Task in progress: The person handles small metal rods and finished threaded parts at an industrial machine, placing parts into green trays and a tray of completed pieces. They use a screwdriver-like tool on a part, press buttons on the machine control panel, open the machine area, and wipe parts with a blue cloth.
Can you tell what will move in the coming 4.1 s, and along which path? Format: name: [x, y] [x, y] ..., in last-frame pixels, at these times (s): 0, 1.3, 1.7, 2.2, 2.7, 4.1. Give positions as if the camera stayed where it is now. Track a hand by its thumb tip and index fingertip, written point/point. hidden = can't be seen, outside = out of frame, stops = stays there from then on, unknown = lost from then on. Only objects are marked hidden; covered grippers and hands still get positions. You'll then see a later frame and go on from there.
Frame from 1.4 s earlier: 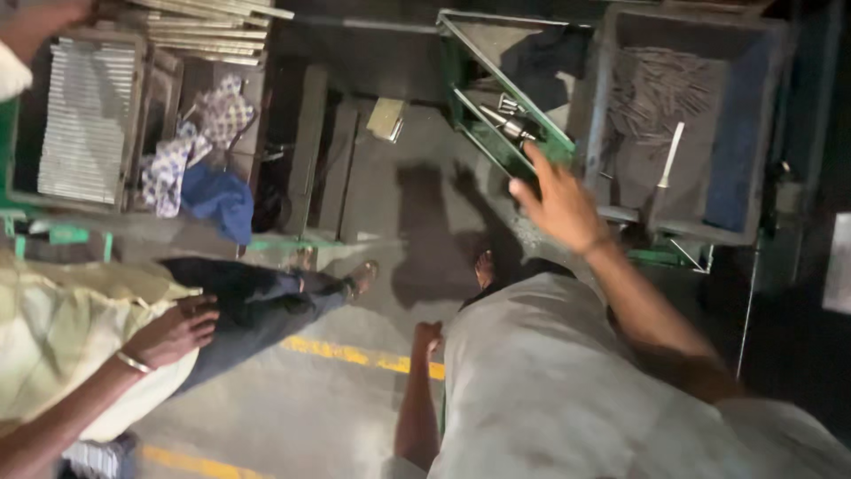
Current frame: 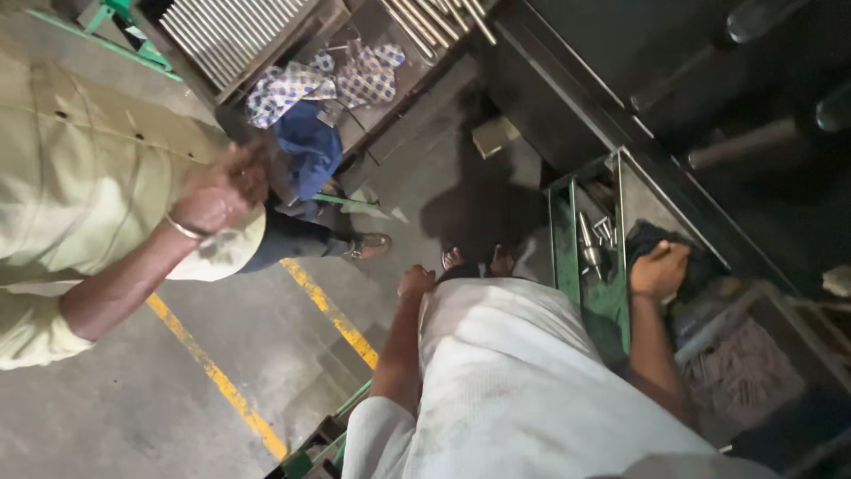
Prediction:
left hand: [437, 268]/[426, 267] [411, 270]/[410, 282] [415, 271]/[416, 281] [420, 206]/[419, 217] [418, 187]/[415, 196] [395, 168]/[395, 171]
right hand: [666, 227]/[675, 237] [643, 229]/[662, 235] [645, 229]/[664, 237] [615, 214]/[648, 213] [426, 1]/outside outside

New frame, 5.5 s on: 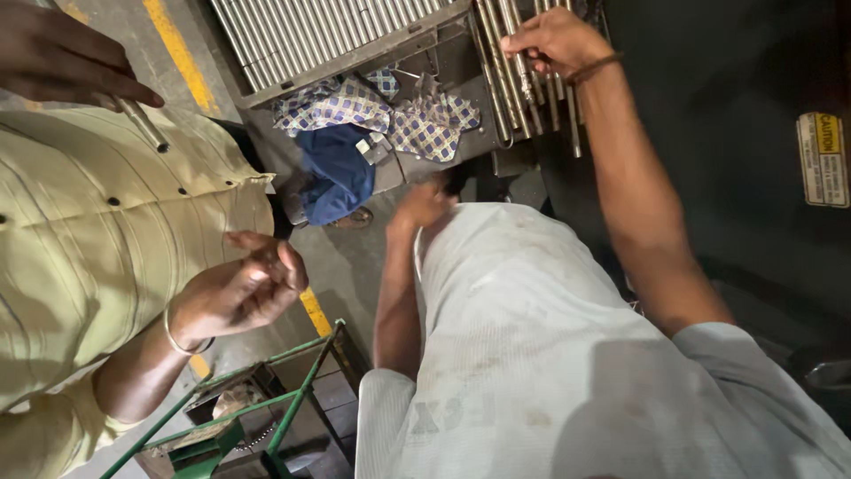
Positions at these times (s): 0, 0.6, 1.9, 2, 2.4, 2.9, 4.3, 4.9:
long steel tube: [512, 33] [492, 47] [489, 50] [487, 48] [459, 16] [509, 11] [567, 5] hidden
left hand: [458, 197]/[439, 203] [506, 107]/[523, 107] [519, 108]/[525, 120] [518, 107]/[523, 121] [488, 117]/[488, 132] [457, 150]/[459, 155] [494, 192]/[499, 183] [566, 284]/[594, 262]
right hand: [493, 41]/[503, 51] [477, 60]/[497, 69] [493, 86]/[501, 104] [492, 84]/[498, 102] [464, 91]/[468, 105] [516, 80]/[534, 90] [516, 200]/[524, 202] [564, 277]/[602, 277]

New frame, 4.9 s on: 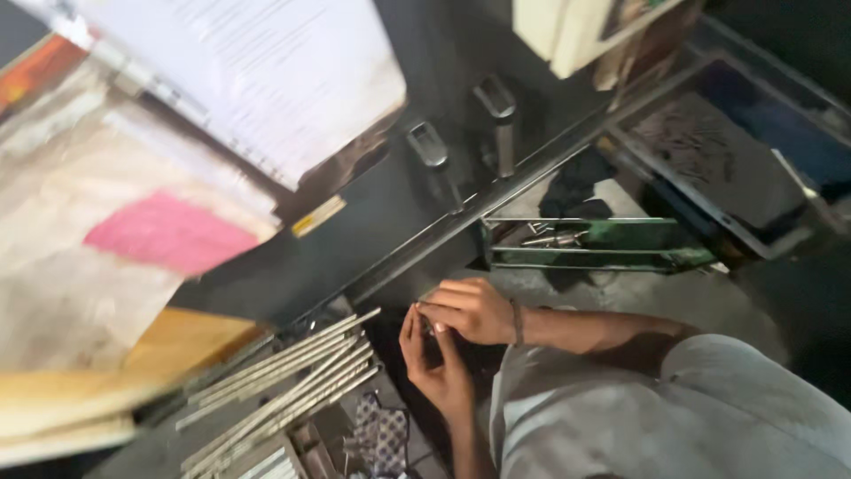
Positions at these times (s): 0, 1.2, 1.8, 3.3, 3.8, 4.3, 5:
sliding machine door with papers and caution label: [286, 153] [286, 153] [286, 153] [163, 245] [71, 316] [191, 257] [191, 257]
left hand: [437, 327]/[419, 310] [583, 310]/[593, 310] [601, 314]/[602, 316] [352, 289]/[345, 291] [279, 331]/[278, 336] [347, 282]/[319, 297] [436, 218]/[429, 221]
right hand: [436, 327]/[421, 308] [623, 303]/[616, 299] [648, 306]/[642, 301] [371, 103]/[370, 105] unknown

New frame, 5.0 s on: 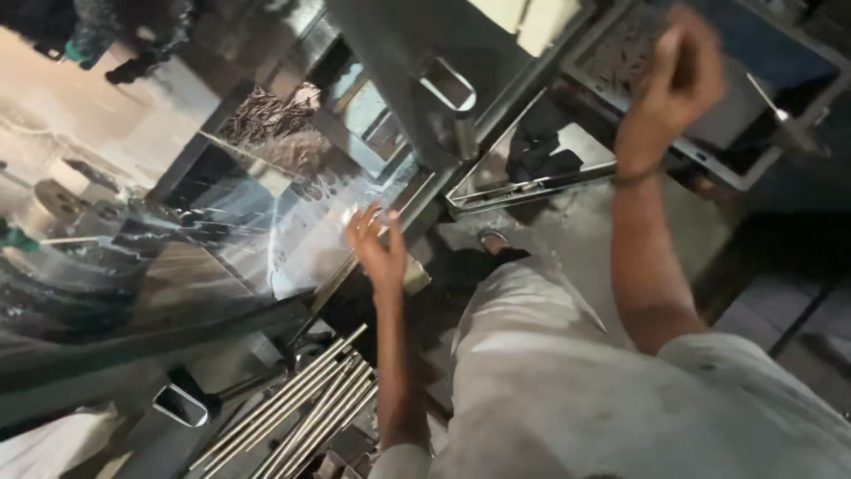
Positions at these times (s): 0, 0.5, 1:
small hollow metal part: hidden [291, 321] [221, 379]
sliding machine door with papers and caution label: [100, 406] [100, 406] [37, 464]
left hand: [395, 215]/[387, 218] [305, 305]/[310, 304] [218, 368]/[219, 368]
right hand: [648, 44]/[645, 36] [536, 128]/[552, 91] [510, 133]/[524, 136]

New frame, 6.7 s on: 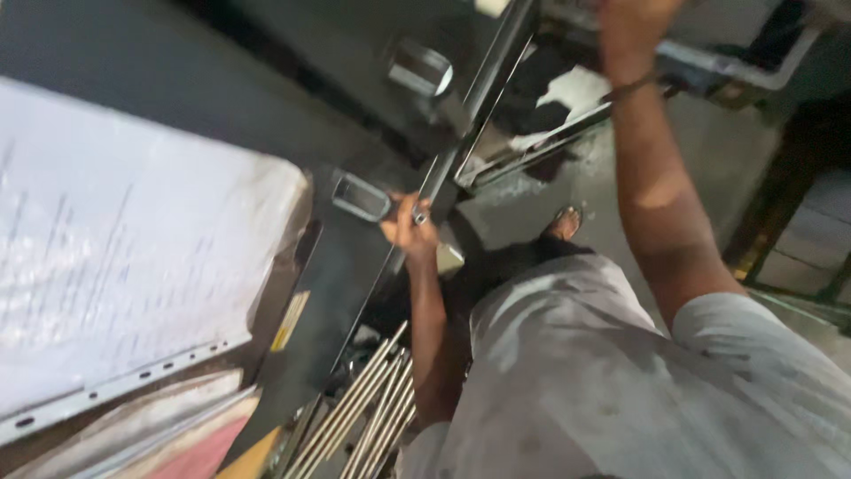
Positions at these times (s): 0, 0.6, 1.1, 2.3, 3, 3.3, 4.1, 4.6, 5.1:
dark-handled screwdriver-like tool: hidden outside outside [824, 94] [750, 130] [732, 143] [736, 127] [747, 106] outside
small hollow metal part: [419, 217] [377, 218] [367, 216] [680, 186] [697, 207] [693, 209] [693, 193] [686, 187] [689, 203]
sliding machine door with papers and caution label: [213, 239] [240, 253] [310, 298] stops
left hand: [421, 199]/[413, 195] [374, 199]/[362, 206] [369, 191]/[347, 207] [678, 187]/[661, 158] [709, 211]/[693, 210] [703, 221]/[689, 215] [708, 202]/[689, 201] [695, 195]/[675, 189] [698, 205]/[678, 201]
right hand: outside outside outside outside/[841, 56] [780, 106]/[762, 110] [758, 121]/[740, 126] [758, 103]/[744, 109] [768, 80]/[751, 89] outside

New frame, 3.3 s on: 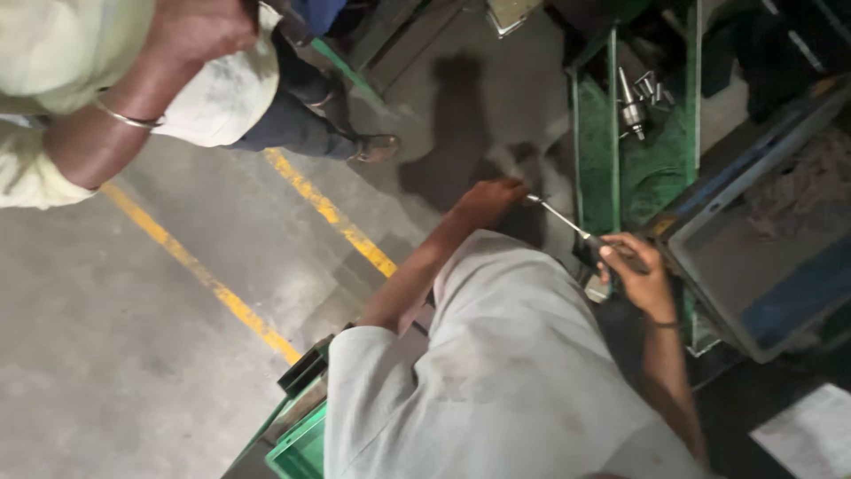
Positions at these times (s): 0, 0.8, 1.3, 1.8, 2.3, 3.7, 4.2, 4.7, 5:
dark-handled screwdriver-like tool: [585, 237] [597, 244] [614, 255] [800, 287] [767, 287] hidden hidden hidden hidden
small hollow metal part: [531, 198] [542, 207] [549, 204] [536, 199] [477, 142] outside outside outside outside
left hand: [516, 203]/[526, 195] [529, 215]/[535, 202] [539, 208]/[550, 196] [531, 205]/[541, 191] [483, 140]/[486, 125] outside outside outside outside
right hand: [602, 253]/[600, 244] [617, 258]/[613, 251] [636, 267]/[630, 259] [747, 296]/[779, 293] [731, 318]/[822, 330] outside outside outside outside

